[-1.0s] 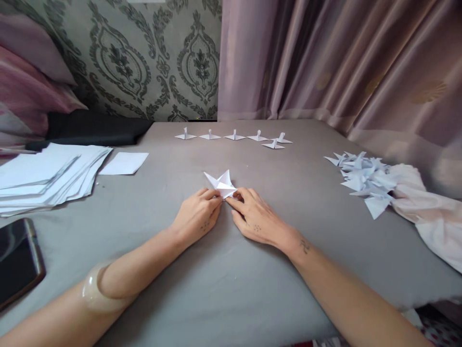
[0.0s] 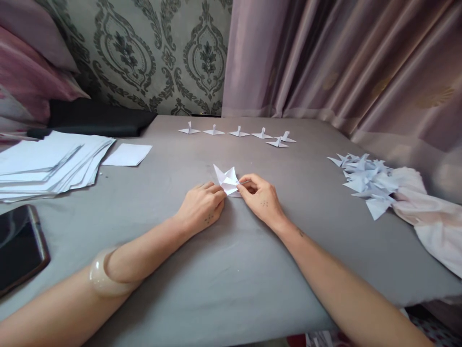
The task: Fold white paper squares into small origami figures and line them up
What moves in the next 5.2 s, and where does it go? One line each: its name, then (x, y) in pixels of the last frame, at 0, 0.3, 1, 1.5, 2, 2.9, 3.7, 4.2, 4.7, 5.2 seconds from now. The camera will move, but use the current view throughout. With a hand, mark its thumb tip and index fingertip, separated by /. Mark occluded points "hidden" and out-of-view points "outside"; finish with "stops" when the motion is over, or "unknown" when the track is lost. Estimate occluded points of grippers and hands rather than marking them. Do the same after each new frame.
partly folded white origami paper: (230, 182) (230, 182) (230, 182) (231, 183) (231, 184) (232, 184) (240, 189) (236, 177) (239, 179) (240, 181)
left hand: (223, 197)/(223, 201) (222, 195)/(226, 196) (218, 196)/(226, 196) (221, 200)/(226, 202) (219, 199)/(236, 198) (226, 201)/(236, 199) (232, 182)/(232, 185) (226, 175)/(226, 181) (233, 182)/(233, 177) (235, 186)/(235, 179)
right hand: (239, 186)/(238, 185) (240, 191)/(242, 181) (241, 193)/(240, 184) (245, 194)/(243, 184) (250, 194)/(247, 183) (244, 191)/(242, 187) (257, 173)/(253, 175) (243, 188)/(248, 183) (251, 182)/(247, 175) (248, 183)/(245, 176)

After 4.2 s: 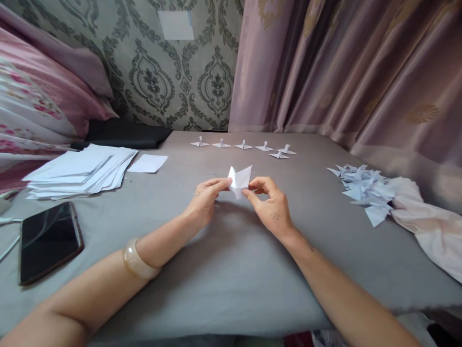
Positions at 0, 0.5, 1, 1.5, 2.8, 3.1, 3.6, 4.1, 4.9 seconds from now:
partly folded white origami paper: (240, 181) (242, 183) (243, 184) (242, 185) (241, 194) (241, 196) (241, 187) (243, 192) (238, 191)
left hand: (231, 180)/(231, 185) (237, 184)/(238, 181) (239, 188)/(239, 183) (239, 188)/(238, 186) (240, 191)/(233, 187) (241, 194)/(238, 186) (239, 190)/(232, 190) (244, 195)/(239, 196) (240, 188)/(236, 190)
right hand: (246, 190)/(250, 186) (253, 186)/(250, 180) (251, 186)/(247, 181) (247, 189)/(245, 183) (243, 191)/(248, 190) (246, 192)/(249, 187) (244, 188)/(244, 185) (243, 191)/(243, 193) (241, 192)/(241, 194)

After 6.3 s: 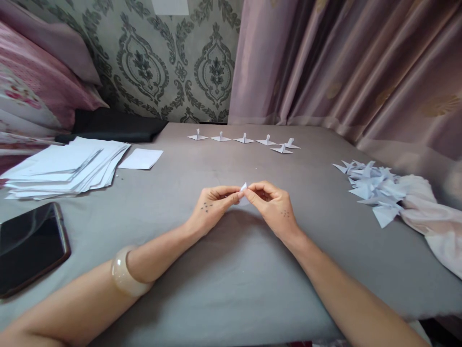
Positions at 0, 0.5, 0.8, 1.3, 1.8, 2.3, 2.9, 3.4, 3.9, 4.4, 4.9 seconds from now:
partly folded white origami paper: (243, 190) (243, 206) (238, 201) (222, 176) (225, 175) (230, 180) (233, 189) stops
left hand: (246, 195)/(247, 192) (247, 198)/(247, 202) (241, 195)/(239, 198) (226, 178)/(224, 182) (224, 176)/(225, 177) (226, 179)/(228, 181) (228, 191)/(229, 188) (227, 184)/(228, 187) (225, 183)/(227, 187) (225, 185)/(227, 187) (226, 185)/(228, 183)
right hand: (246, 191)/(246, 195) (245, 190)/(252, 184) (241, 196)/(242, 194) (254, 171)/(254, 175) (226, 175)/(228, 179) (236, 180)/(232, 181) (240, 193)/(233, 187) (245, 187)/(236, 187) (239, 184)/(238, 187) (237, 184)/(237, 188) (237, 184)/(238, 184)

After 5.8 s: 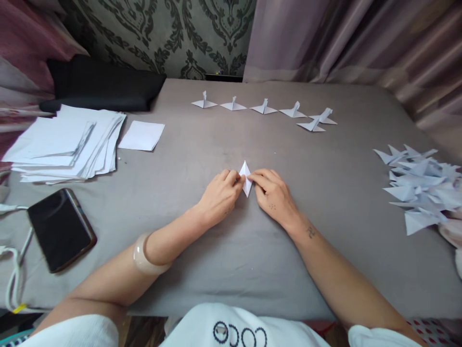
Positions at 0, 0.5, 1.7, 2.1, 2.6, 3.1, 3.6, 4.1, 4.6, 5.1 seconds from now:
partly folded white origami paper: (245, 178) (246, 179) (249, 181) (257, 173) (245, 170) (244, 187) stops
left hand: (235, 187)/(245, 178) (235, 189)/(245, 180) (245, 180)/(240, 181) (254, 181)/(247, 170) (238, 178)/(245, 176) (231, 193)/(240, 185) (237, 187)/(240, 185) (239, 181)/(237, 183) (239, 182)/(236, 182) (241, 189)/(243, 188)
right hand: (259, 184)/(242, 176) (255, 177)/(243, 165) (259, 183)/(253, 173) (255, 178)/(255, 173) (257, 176)/(248, 170) (257, 193)/(248, 188) (253, 191)/(249, 188) (253, 182)/(251, 187) (252, 182)/(252, 187) (250, 183)/(244, 178)

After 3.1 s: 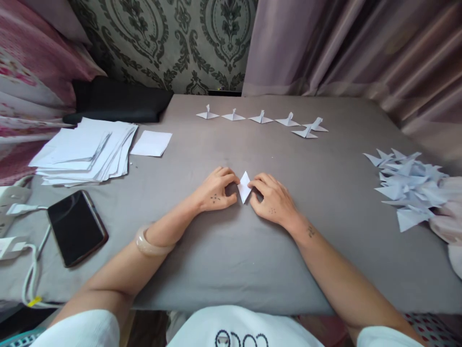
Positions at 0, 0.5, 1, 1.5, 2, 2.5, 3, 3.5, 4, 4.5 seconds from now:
partly folded white origami paper: (244, 187) (244, 186) (245, 186) (244, 186) (245, 186) (244, 187) (244, 187) (244, 188) (245, 189) (249, 167)
left hand: (232, 193)/(241, 185) (238, 187)/(241, 186) (240, 182)/(238, 184) (240, 183)/(237, 183) (241, 189)/(244, 189) (231, 194)/(241, 192) (225, 191)/(244, 193) (226, 192)/(244, 196) (244, 188)/(240, 186) (244, 179)/(239, 177)
right hand: (256, 193)/(248, 188) (253, 191)/(249, 188) (252, 183)/(251, 188) (251, 183)/(252, 188) (250, 184)/(244, 180) (251, 184)/(244, 180) (251, 185)/(245, 182) (249, 188)/(245, 182) (250, 189)/(250, 180) (264, 180)/(264, 175)

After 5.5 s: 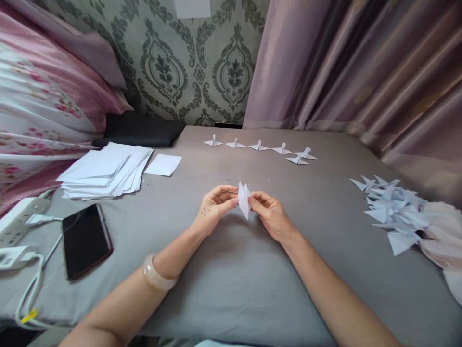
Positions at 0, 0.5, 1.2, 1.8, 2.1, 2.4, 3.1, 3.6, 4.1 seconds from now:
left hand: (240, 200)/(237, 191) (242, 201)/(241, 198) (244, 202)/(241, 199) (244, 202)/(242, 196) (242, 202)/(239, 198) (241, 203)/(238, 199) (242, 199)/(240, 199) (242, 200)/(238, 202) (239, 197)/(235, 198)
right hand: (249, 198)/(246, 200) (244, 202)/(246, 202) (246, 203)/(245, 203) (243, 205)/(244, 202) (244, 204)/(245, 202) (244, 205)/(244, 202) (242, 204)/(244, 206) (238, 205)/(244, 211) (239, 205)/(245, 212)

